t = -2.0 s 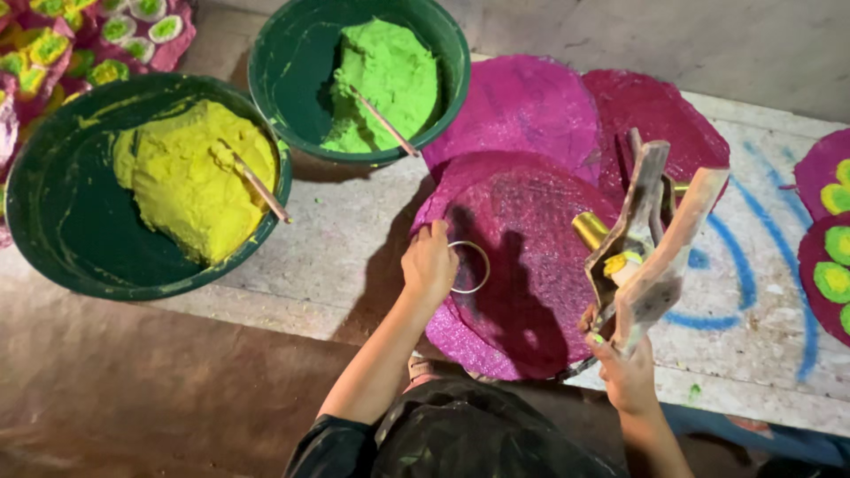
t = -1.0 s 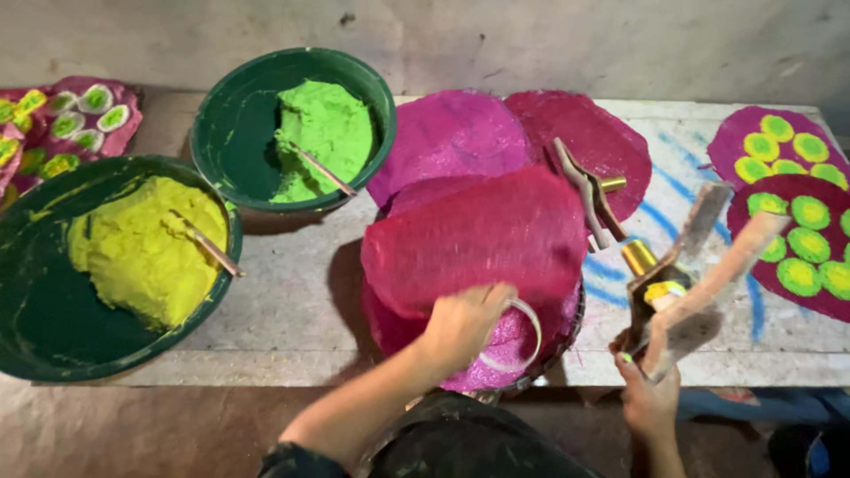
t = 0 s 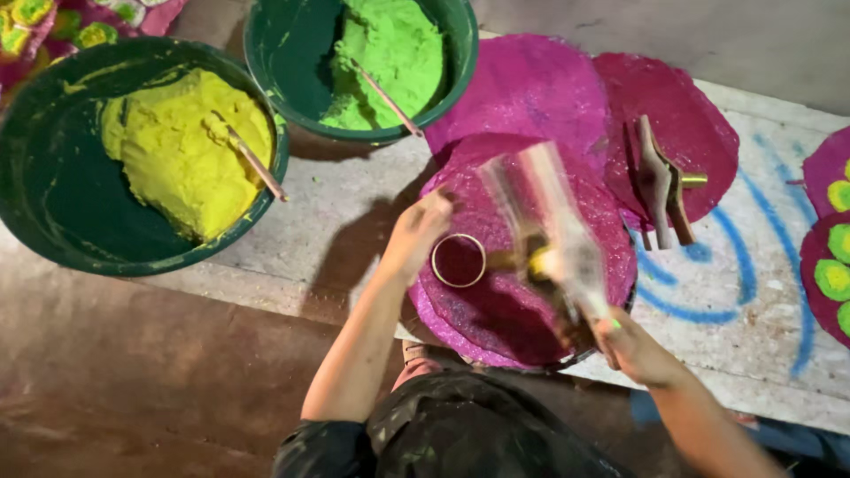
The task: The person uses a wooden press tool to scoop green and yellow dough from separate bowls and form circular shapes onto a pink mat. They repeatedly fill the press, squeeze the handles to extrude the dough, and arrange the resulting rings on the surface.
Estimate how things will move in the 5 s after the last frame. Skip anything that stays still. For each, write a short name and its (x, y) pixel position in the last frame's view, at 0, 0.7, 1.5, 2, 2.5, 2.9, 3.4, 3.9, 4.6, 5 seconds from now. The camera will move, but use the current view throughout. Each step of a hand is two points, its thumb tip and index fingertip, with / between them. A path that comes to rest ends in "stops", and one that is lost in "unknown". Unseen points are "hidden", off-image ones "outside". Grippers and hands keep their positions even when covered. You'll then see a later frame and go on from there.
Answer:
wooden dough press with brass nozzle: (560, 255) (459, 237) (458, 236) (601, 235) (648, 262) (640, 271) (592, 271) (497, 235) (486, 230) (524, 235)
small white ring mold: (458, 260) (458, 260) (458, 260) (457, 257) (485, 208) (480, 246) (479, 258) stops
round dark pink mat: (525, 246) (525, 246) (525, 246) (525, 246) (525, 246) (526, 261) (534, 262) stops
left hand: (445, 200)/(456, 184) (354, 176)/(374, 184) (367, 168)/(385, 179) (453, 291)/(447, 215) (474, 216)/(451, 151) (458, 277)/(445, 227) (476, 284)/(478, 256) (392, 154)/(422, 177) (393, 154)/(416, 178) (430, 178)/(466, 186)
right hand: (599, 324)/(570, 299) (511, 244)/(534, 287) (503, 245)/(518, 287) (658, 268)/(608, 284) (706, 320)/(629, 317) (698, 327)/(620, 318) (639, 312)/(591, 327) (538, 249)/(547, 280) (521, 244)/(530, 262) (574, 250)/(583, 273)

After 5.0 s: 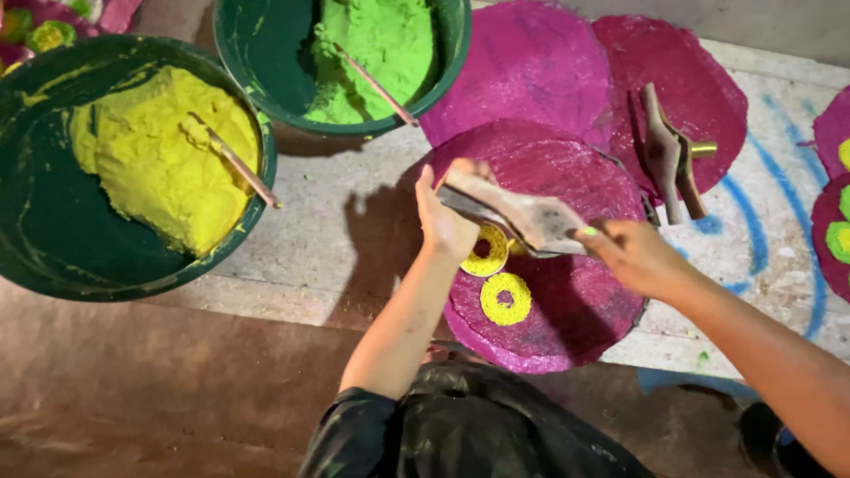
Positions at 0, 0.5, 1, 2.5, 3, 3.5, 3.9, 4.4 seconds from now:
wooden dough press with brass nozzle: (529, 223) (645, 241) (637, 313) outside outside outside outside outside
small white ring mold: (482, 250) (486, 255) (509, 166) stops
wooden spatula with yellow dough: (240, 166) (240, 166) (240, 166) (229, 115) (240, 89) (103, 74) (128, 121) (146, 107)
left hand: (427, 170)/(465, 177) (491, 286)/(478, 210) (603, 368)/(659, 308) outside outside outside outside outside
right hand: (581, 236)/(590, 257) (694, 289)/(641, 300) (664, 380)/(664, 359) (216, 130)/(227, 118) (238, 97)/(261, 99) (83, 62)/(91, 69) (116, 140)/(133, 144) (140, 100)/(146, 110)

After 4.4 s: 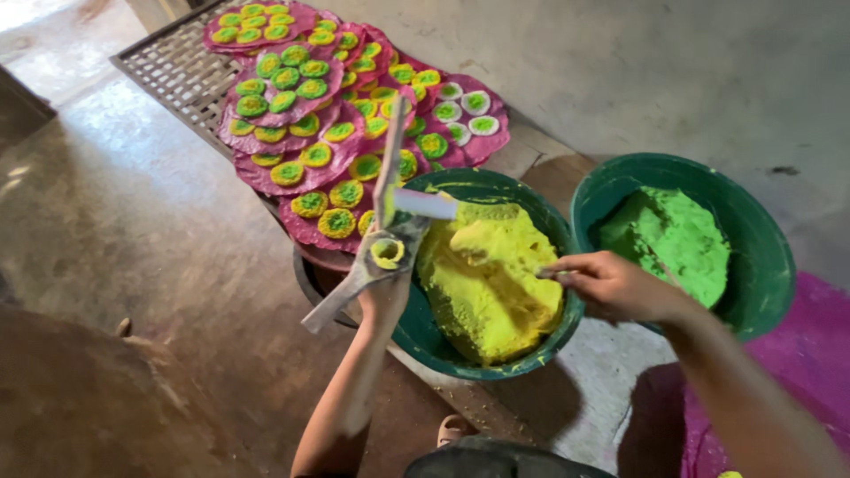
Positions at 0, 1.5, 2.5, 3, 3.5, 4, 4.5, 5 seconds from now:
wooden dough press with brass nozzle: (389, 239) (504, 286) (455, 248) (409, 215) (545, 339) (587, 415) outside outside
round dark pink mat: (777, 432) (777, 432) (777, 432) (777, 432) (777, 432) (777, 432) outside outside
wooden spatula with yellow dough: (521, 264) (569, 287) (541, 297) (469, 329) (481, 343) (492, 357) (505, 371) (505, 371)
left hand: (407, 247)/(392, 235) (504, 305)/(509, 255) (472, 277)/(466, 243) (424, 250)/(424, 233) (526, 371)/(532, 339) (591, 461)/(606, 416) (720, 442)/(695, 388) outside/(708, 460)
right hand: (561, 281)/(541, 278) (668, 325)/(632, 297) (559, 321)/(545, 298) (521, 360)/(498, 327) (613, 367)/(630, 284) outside/(674, 404) outside outside

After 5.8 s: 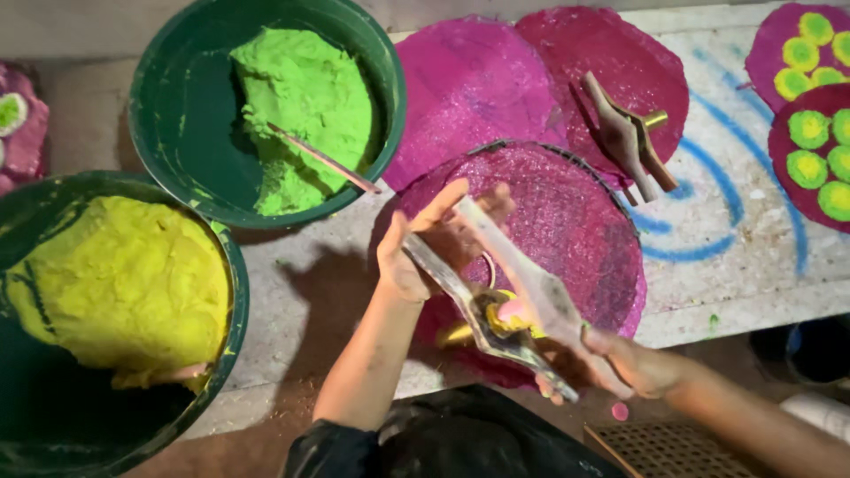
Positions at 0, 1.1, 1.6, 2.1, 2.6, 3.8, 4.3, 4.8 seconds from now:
wooden dough press with brass nozzle: (515, 303) (497, 243) (475, 250) (622, 223) (678, 241) (545, 267) (497, 236) (498, 218)
small white ring mold: (478, 271) (478, 271) (478, 271) (458, 270) (487, 207) (480, 255) stops
left hand: (392, 215)/(462, 181) (392, 181)/(406, 186) (357, 182)/(386, 187) (462, 287)/(450, 216) (478, 235)/(461, 166) (447, 222)/(482, 180) (384, 169)/(409, 179) (400, 156)/(419, 166)
right hand: (593, 325)/(536, 341) (550, 255)/(563, 294) (525, 269)/(540, 309) (693, 260)/(632, 269) (746, 301)/(666, 246) (605, 293)/(580, 324) (539, 247)/(559, 283) (535, 235)/(538, 234)

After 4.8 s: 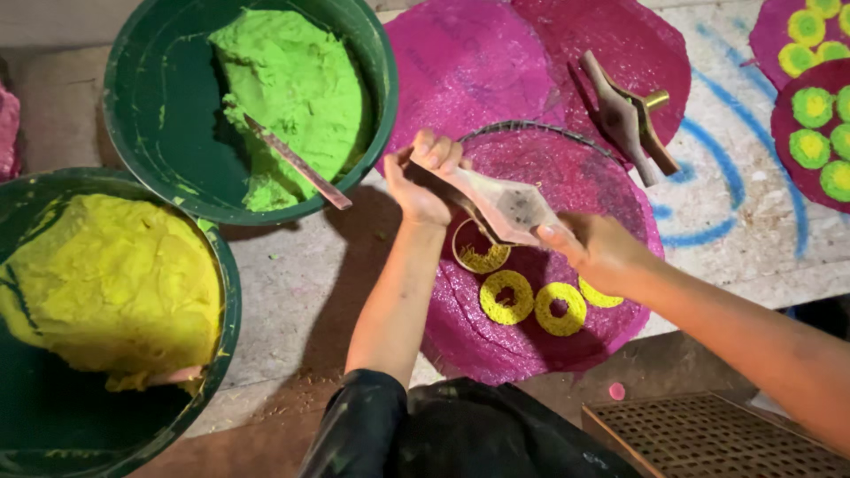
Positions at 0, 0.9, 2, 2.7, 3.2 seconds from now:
wooden dough press with brass nozzle: (502, 210) (635, 222) (652, 238) (622, 240) (617, 244)
small white ring mold: (481, 244) (483, 246) (485, 220) (465, 241) (465, 241)
left hand: (401, 146)/(421, 157) (477, 282)/(480, 207) (469, 251)/(476, 242) (447, 269)/(439, 242) (437, 275)/(422, 238)
right hand: (541, 227)/(543, 225) (696, 264)/(641, 282) (703, 292)/(622, 283) (676, 290)/(599, 286) (671, 293)/(597, 289)

